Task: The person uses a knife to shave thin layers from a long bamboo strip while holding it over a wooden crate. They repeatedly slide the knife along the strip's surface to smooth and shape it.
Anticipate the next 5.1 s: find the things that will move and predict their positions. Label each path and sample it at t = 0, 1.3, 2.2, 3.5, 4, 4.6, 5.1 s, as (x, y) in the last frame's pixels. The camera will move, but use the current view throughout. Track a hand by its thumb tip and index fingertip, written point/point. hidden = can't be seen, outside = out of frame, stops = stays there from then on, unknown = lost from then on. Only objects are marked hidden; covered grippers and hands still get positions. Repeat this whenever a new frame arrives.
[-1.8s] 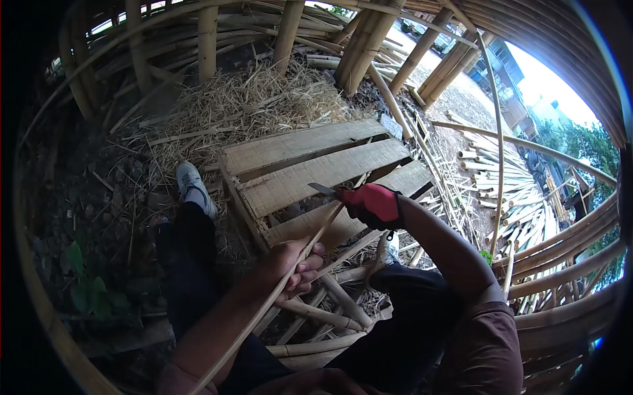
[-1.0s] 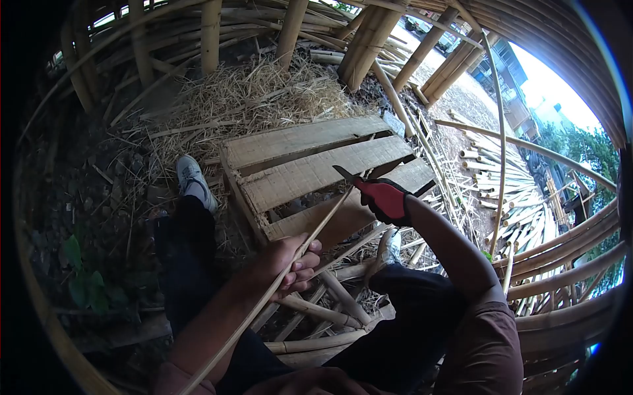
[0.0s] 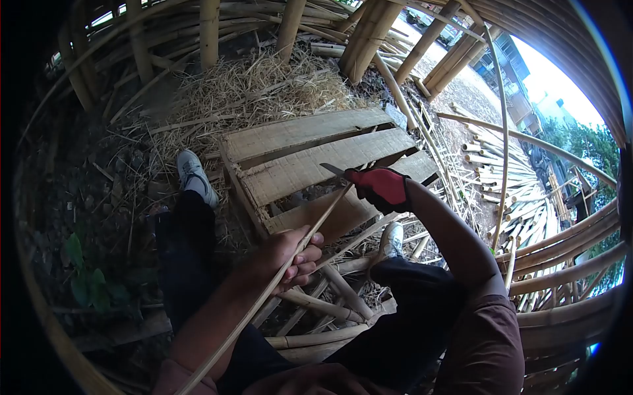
knife: (344, 175) (339, 180) (339, 216) (332, 215) (359, 183) (350, 193) (390, 166)
left hand: (309, 226)/(315, 242) (310, 225)/(317, 242) (306, 231)/(311, 252) (304, 230)/(309, 256) (303, 231)/(309, 255) (303, 232)/(310, 256) (307, 232)/(315, 253)
right hand: (349, 173)/(361, 198) (344, 178)/(358, 206) (354, 221)/(343, 209) (351, 221)/(337, 214) (370, 191)/(364, 187) (364, 198)/(363, 194) (393, 170)/(403, 174)

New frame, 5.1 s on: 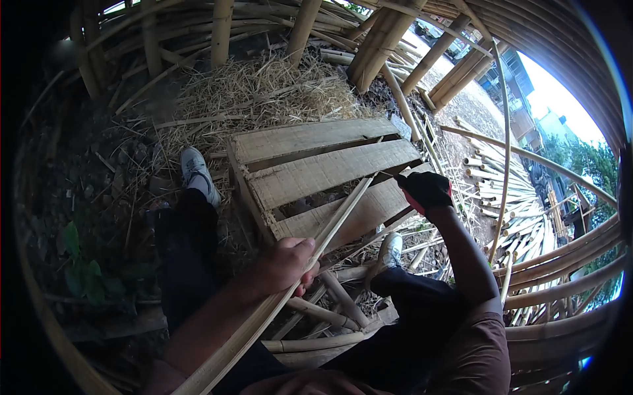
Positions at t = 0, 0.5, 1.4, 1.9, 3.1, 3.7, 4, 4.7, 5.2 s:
long bamboo strip: (290, 282) (296, 270) (275, 263) (277, 266) (268, 260) stops
knife: (396, 177) (407, 167) (390, 165) (350, 183) (347, 161) (332, 174) (334, 174) (325, 187) (349, 177)
left hand: (314, 239)/(320, 259) (314, 234)/(324, 253) (301, 214)/(310, 230) (303, 214)/(312, 231) (300, 225)/(306, 229) stops
right hand: (399, 181)/(408, 185) (410, 173)/(413, 176) (396, 183)/(395, 175) (359, 184)/(360, 209) (350, 159)/(359, 185) (340, 172)/(347, 202) (340, 169)/(350, 201) (333, 185)/(343, 216) (353, 171)/(357, 202)

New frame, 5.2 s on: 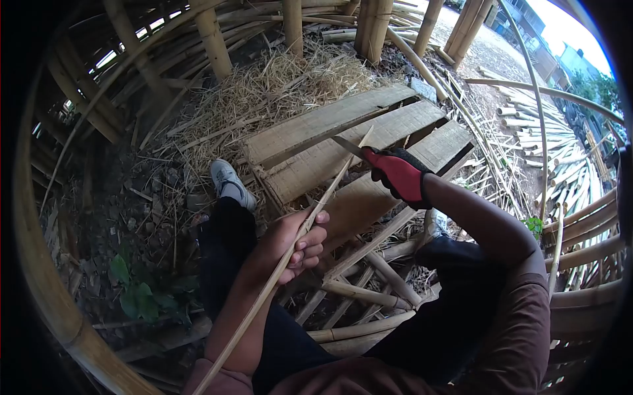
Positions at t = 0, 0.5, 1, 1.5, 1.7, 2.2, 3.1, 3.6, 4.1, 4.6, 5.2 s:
long bamboo strip: (288, 254) (297, 256) (302, 254) (311, 259) (309, 258) (308, 256) (306, 256) (310, 258) stops
knife: (360, 153) (334, 167) (348, 150) (361, 144) (360, 145) (358, 145) (358, 146) (378, 128) (362, 163) (358, 166) (347, 171)
left hand: (316, 216)/(321, 219) (320, 213)/(333, 226) (286, 198)/(303, 206) (267, 179)/(282, 188) (261, 181)/(261, 208) (273, 184)/(297, 189) (285, 205)/(309, 202) (335, 206)/(352, 228) (332, 207)/(344, 225) (333, 207)/(346, 226) (331, 209)/(351, 227)
right hand: (361, 146)/(376, 178) (345, 167)/(341, 171) (354, 153)/(358, 157) (369, 147)/(370, 152) (369, 144)/(372, 155) (366, 146)/(371, 157) (365, 146)/(370, 158) (384, 132)/(387, 145) (373, 163)/(387, 187) (368, 162)/(385, 192) (355, 168)/(373, 198)

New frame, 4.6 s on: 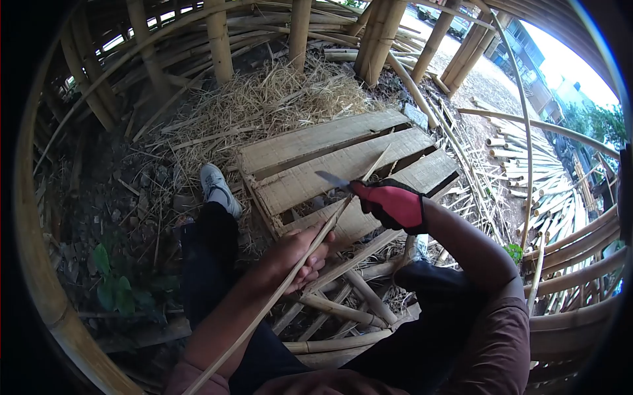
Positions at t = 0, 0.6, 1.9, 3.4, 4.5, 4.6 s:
knife: (347, 186) (336, 189) (352, 173) (412, 139) (405, 148) (402, 148)
right hand: (357, 183)/(370, 213) (344, 187)/(358, 217) (355, 182)/(353, 206) (406, 151)/(405, 161) stops

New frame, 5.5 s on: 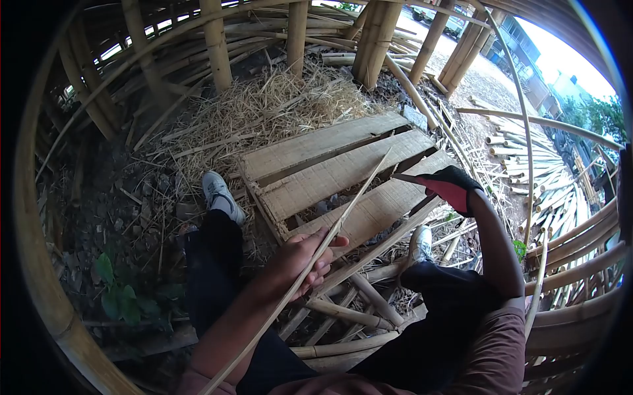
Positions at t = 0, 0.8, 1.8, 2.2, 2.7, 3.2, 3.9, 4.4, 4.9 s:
long bamboo strip: (306, 272) (309, 270) (317, 275) (315, 275) (318, 276) (315, 278) (320, 271) stops
knife: (417, 180) (356, 210) (361, 221) (382, 189) (362, 222) (404, 171) (373, 219) (407, 175) (395, 186)
left hand: (324, 227)/(343, 247) (325, 224)/(339, 247) (345, 238)/(344, 263) (343, 237)/(347, 260) (343, 241)/(343, 266) (341, 237)/(344, 261) stops
right hand: (422, 181)/(431, 196) (366, 219)/(362, 213) (371, 229)/(382, 227) (394, 198)/(396, 197) (374, 228)/(380, 223) (413, 180)/(412, 181) (387, 222)/(384, 218) (416, 185)/(410, 179) (401, 194)/(405, 192)

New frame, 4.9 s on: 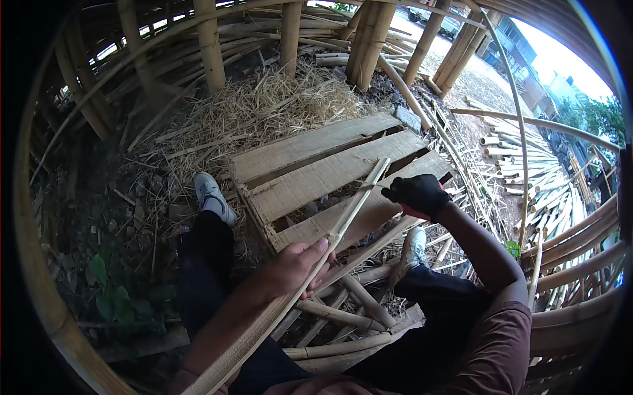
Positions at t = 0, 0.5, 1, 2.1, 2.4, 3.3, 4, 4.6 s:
long bamboo strip: (307, 274) (305, 275) (303, 274) (275, 263) (273, 265) (257, 257) (290, 274) (285, 272)
knife: (385, 188) (390, 173) (408, 164) (372, 170) (407, 141) (414, 156) (374, 157) (366, 154)
left hand: (327, 238)/(331, 262) (326, 239)/(331, 263) (324, 238)/(330, 260) (295, 217)/(307, 240) (291, 215)/(314, 229) (293, 193)/(299, 209) (323, 222)/(322, 242) (315, 222)/(319, 237)
right hand: (390, 196)/(395, 194) (396, 180)/(401, 180) (407, 167)/(412, 171) (387, 178)/(375, 165) (417, 152)/(410, 140) (419, 162)/(422, 160) (375, 151)/(386, 175) (361, 146)/(374, 168)

